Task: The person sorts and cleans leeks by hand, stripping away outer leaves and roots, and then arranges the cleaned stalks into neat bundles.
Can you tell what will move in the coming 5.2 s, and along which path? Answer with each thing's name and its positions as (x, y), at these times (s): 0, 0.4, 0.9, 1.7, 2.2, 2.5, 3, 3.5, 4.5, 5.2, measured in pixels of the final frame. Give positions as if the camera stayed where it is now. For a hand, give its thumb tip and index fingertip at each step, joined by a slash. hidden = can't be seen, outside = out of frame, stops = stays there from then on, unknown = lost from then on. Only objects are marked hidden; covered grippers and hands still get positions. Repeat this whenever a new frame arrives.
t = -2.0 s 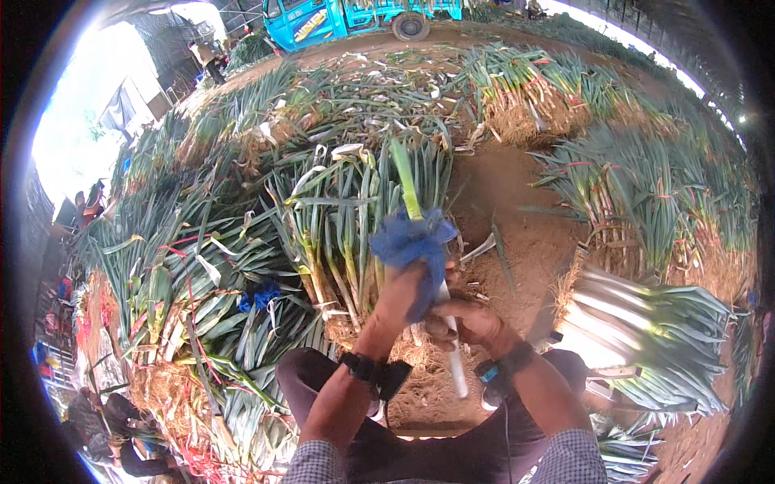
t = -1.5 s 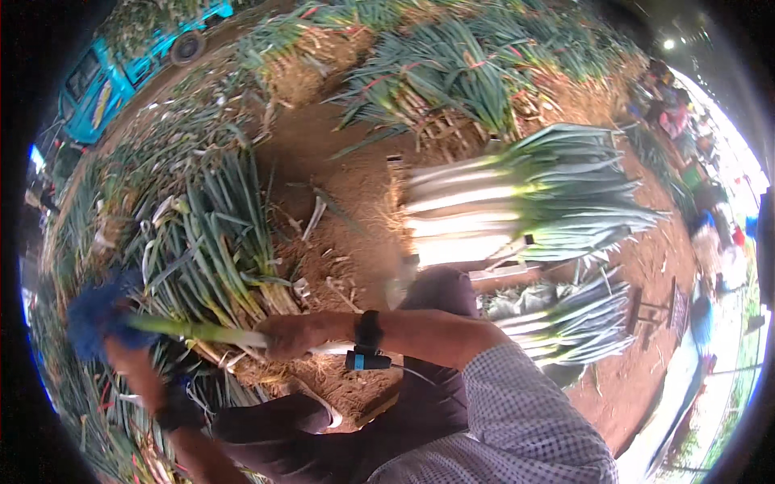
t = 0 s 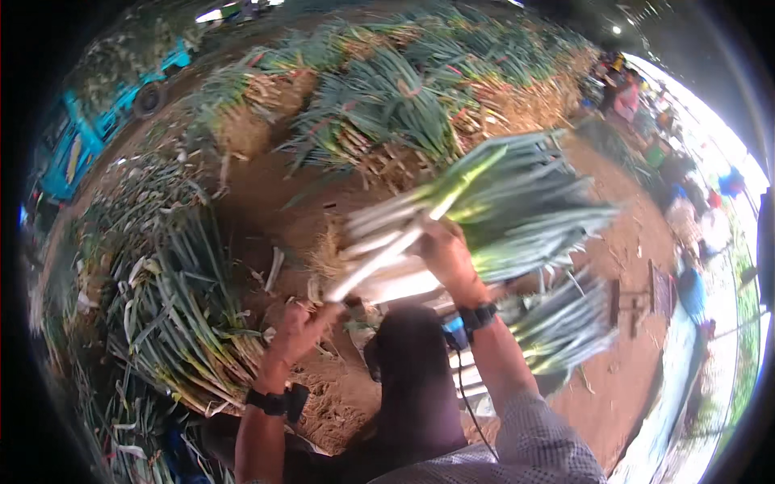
peeled leek with narrow green top: (418, 227) (408, 234) (308, 226) (365, 228) (479, 172) (491, 201) (441, 244) (438, 244) (450, 240) (447, 241)
left hand: (334, 304)/(330, 301) (350, 343)/(357, 344) (308, 335)/(292, 316) (276, 309)/(265, 294) (385, 269)/(379, 254) (404, 268)/(396, 253) (394, 289)/(395, 266) (391, 280)/(395, 258) (398, 267)/(395, 254) (406, 258)/(392, 248)
right hand: (418, 226)/(408, 229) (412, 223)/(400, 220) (301, 225)/(310, 233) (399, 215)/(377, 204) (525, 181)/(526, 169) (538, 201)/(539, 188) (456, 237)/(453, 237) (451, 239)/(451, 238) (471, 240)/(466, 228) (520, 232)/(523, 220)

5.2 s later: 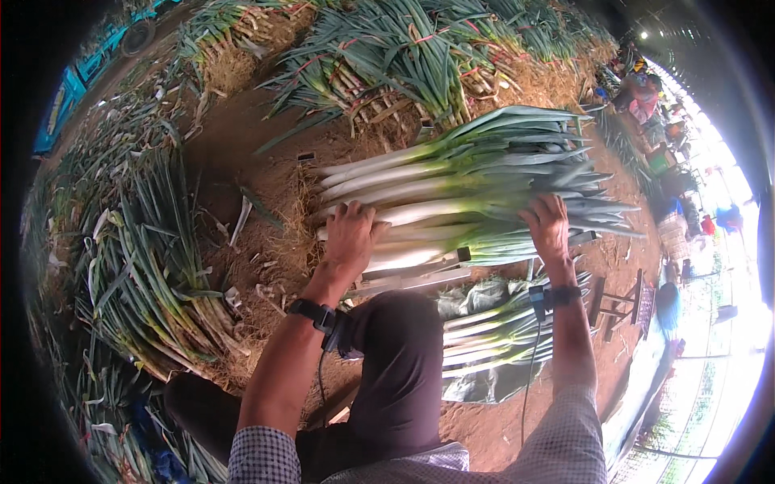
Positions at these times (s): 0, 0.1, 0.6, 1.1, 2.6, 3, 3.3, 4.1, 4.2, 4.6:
peeled leek with narrow green top: (436, 209) (436, 209) (435, 226) (437, 227) hidden hidden hidden hidden hidden hidden
left hand: (385, 223)/(369, 210) (385, 223)/(371, 207) (378, 239)/(371, 227) (372, 237)/(371, 226) (368, 203)/(365, 202) (368, 220)/(364, 217) (367, 217)/(363, 213) (374, 216)/(370, 212) (368, 218)/(356, 199) (367, 211)/(355, 200)
right hand: (521, 212)/(528, 200) (522, 207)/(530, 193) (523, 206)/(525, 201) (476, 203)/(479, 198) (458, 202)/(458, 192) (458, 206)/(458, 200) (486, 155)/(485, 148) (445, 194)/(447, 182) (441, 201)/(439, 193) (444, 200)/(444, 195)

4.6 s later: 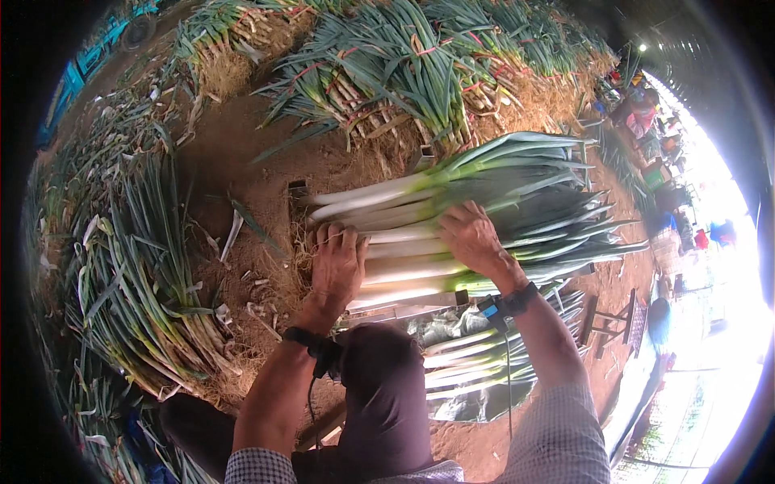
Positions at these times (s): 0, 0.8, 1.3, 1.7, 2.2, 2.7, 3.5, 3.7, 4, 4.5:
left hand: (364, 241)/(352, 229) (359, 240)/(350, 229) (368, 236)/(362, 227) (363, 241)/(365, 223) (356, 222)/(337, 214) (360, 227)/(337, 215) (369, 232)/(352, 220) (361, 236)/(341, 212) (189, 280)/(185, 267) (95, 378)/(88, 368)
right hand: (444, 232)/(444, 226) (434, 229)/(434, 227) (455, 169)/(454, 162) (442, 198)/(447, 183) (435, 201)/(438, 196) (457, 205)/(464, 184) (449, 219)/(444, 206) (434, 219)/(436, 193) (446, 194)/(446, 178) (196, 338)/(202, 334)

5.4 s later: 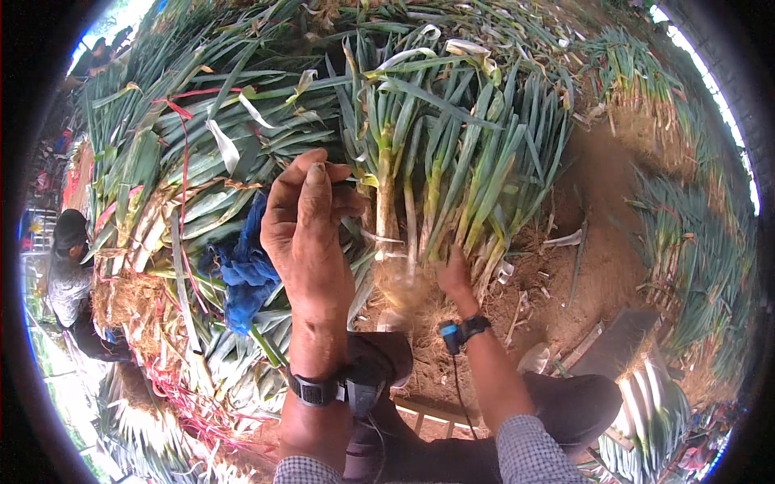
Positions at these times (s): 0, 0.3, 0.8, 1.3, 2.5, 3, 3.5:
leek with broad fanned leaves: (386, 181) (398, 171) (455, 154) (476, 156) (490, 158) (515, 150) (721, 326)
left hand: (315, 171)/(323, 153) (330, 169)/(339, 153) (326, 166)/(334, 153) (316, 161)/(322, 149) (392, 155)/(397, 142) (453, 168)/(456, 163) (588, 303)/(579, 290)
right hand: (436, 254)/(449, 240) (376, 228)/(398, 223) (463, 195)/(461, 196) (466, 235)/(477, 233) (453, 243)/(461, 245) (482, 233)/(486, 222) (555, 327)/(539, 301)

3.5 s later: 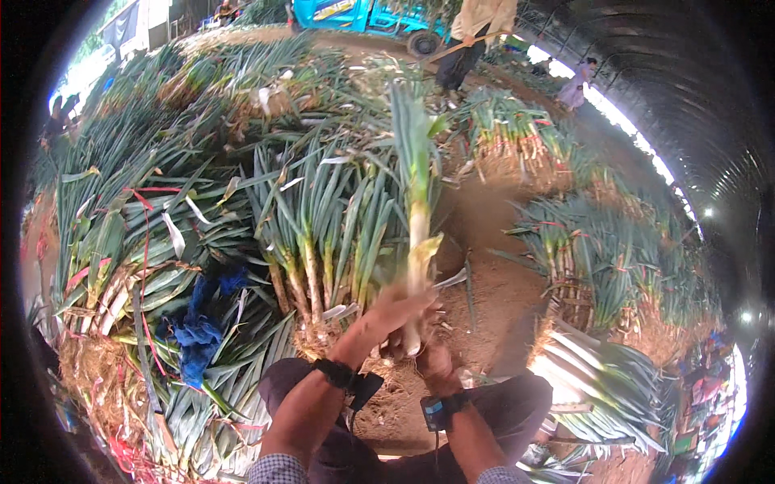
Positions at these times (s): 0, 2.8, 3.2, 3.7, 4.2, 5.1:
leek with broad fanned leaves: (419, 218) (431, 275) (511, 299) (577, 290) (576, 284) (596, 280)
outer leek leaf: hidden hidden (478, 188) (535, 202) (447, 229) (441, 291)
left hand: (431, 291)/(430, 291) (393, 338)/(376, 313) (448, 314)/(442, 308) (471, 284)/(471, 277) (457, 264)/(468, 267) (481, 324)/(470, 325)
right hand: (421, 320)/(407, 311) (454, 250)/(454, 248) (475, 280)/(481, 253) (546, 256)/(532, 250) (547, 259)/(527, 250) (506, 296)/(513, 270)

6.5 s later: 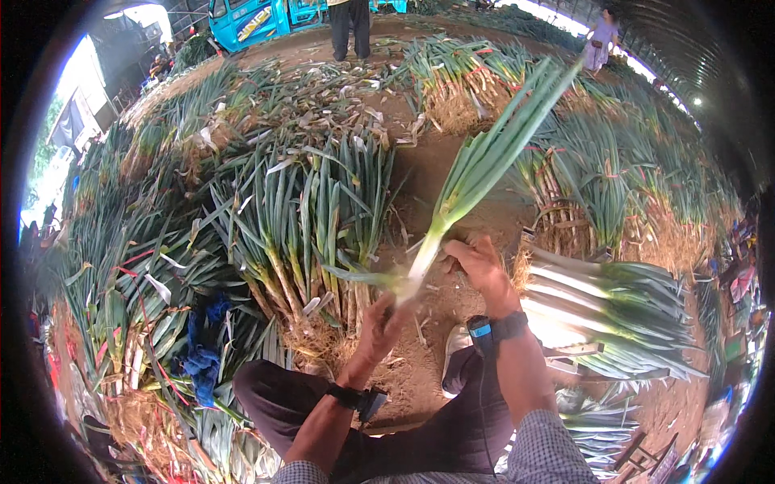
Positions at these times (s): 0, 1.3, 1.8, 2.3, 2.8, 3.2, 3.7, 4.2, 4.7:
leek with broad fanned leaves: (440, 225) (427, 227) (443, 234) (496, 225) (547, 230) (550, 254) (528, 218) (482, 222) (513, 220)
outer leek leaf: (361, 276) (365, 286) (372, 263) (365, 265) (332, 305) (375, 301) (440, 121) stops
left hand: (412, 303)/(408, 304) (414, 306)/(411, 312) (413, 271)/(418, 262) (398, 265)/(403, 265) (349, 317)/(351, 317) (380, 360)/(382, 352) (438, 223)/(434, 209) (444, 230)/(448, 237) (304, 243)/(314, 250)
right hand: (449, 249)/(442, 250) (445, 244)/(441, 236) (466, 200)/(454, 194) (524, 197)/(504, 197) (564, 202)/(548, 196) (585, 223)/(568, 218) (564, 200)/(545, 192) (524, 191)/(496, 184) (562, 208)/(545, 196)

